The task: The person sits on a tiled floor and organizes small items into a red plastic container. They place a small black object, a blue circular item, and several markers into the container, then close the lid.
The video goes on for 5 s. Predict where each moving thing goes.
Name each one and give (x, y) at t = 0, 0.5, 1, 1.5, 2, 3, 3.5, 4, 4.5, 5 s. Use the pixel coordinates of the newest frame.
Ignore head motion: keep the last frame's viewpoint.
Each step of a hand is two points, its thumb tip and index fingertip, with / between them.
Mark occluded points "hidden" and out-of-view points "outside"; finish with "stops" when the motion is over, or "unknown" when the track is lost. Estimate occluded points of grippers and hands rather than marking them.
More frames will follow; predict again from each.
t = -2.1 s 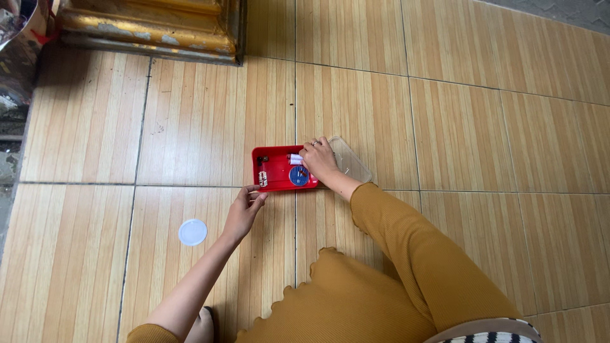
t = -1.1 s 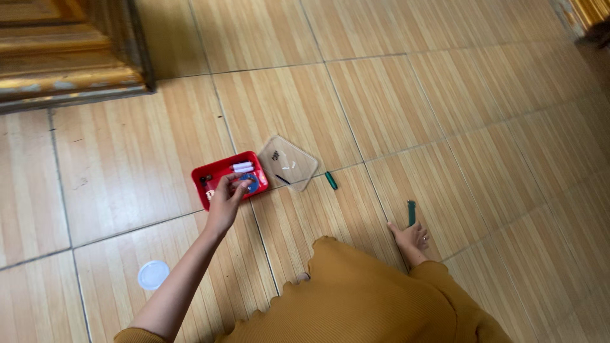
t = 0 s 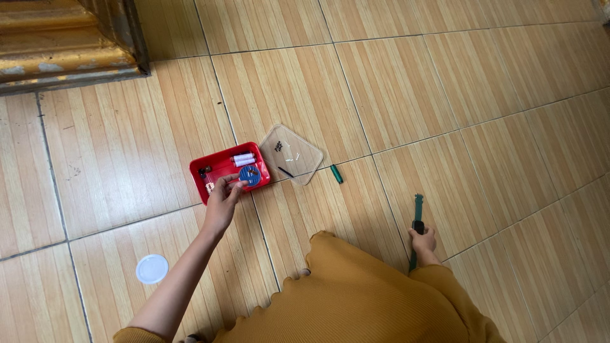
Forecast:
green marker-like tube: (336, 173) (336, 173) (336, 173) (340, 168) (337, 155) (249, 138) (245, 152) (245, 154) (244, 153) (238, 153)
left hand: (240, 183)/(238, 176) (240, 175)/(239, 169) (243, 174)/(241, 168) (237, 176)/(236, 168) (234, 172)/(232, 164) (191, 192)/(189, 182) (161, 194)/(158, 184) (156, 211)/(152, 200) (161, 212)/(159, 202) (174, 208)/(171, 199)
right hand: (406, 225)/(426, 224) (384, 217)/(412, 208) (338, 182)/(353, 162) (339, 174)/(345, 166) (338, 161)/(340, 158) (255, 151)/(252, 139) (252, 162)/(248, 152) (250, 162)/(248, 154) (252, 160)/(248, 153) (260, 155)/(241, 151)

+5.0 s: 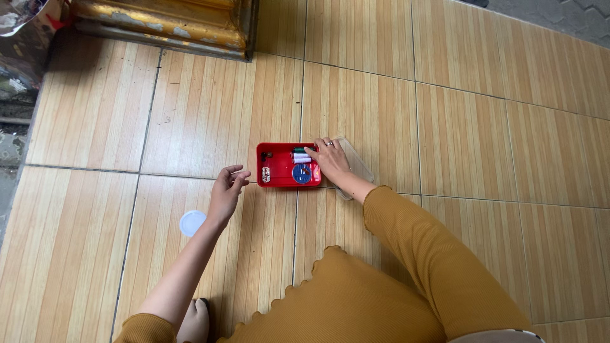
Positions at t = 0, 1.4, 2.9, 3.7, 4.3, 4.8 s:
clear plastic lid: (352, 166) (345, 166) (286, 160) stops
left hand: (243, 174)/(241, 167) (242, 172)/(240, 164) (251, 171)/(243, 162) (262, 172)/(255, 152) (263, 175)/(259, 146) (263, 178)/(263, 147)
right hand: (321, 156)/(307, 148) (332, 193)/(359, 153) (311, 186)/(291, 142) (309, 186)/(290, 145) (308, 188)/(290, 141) (308, 188)/(291, 139)

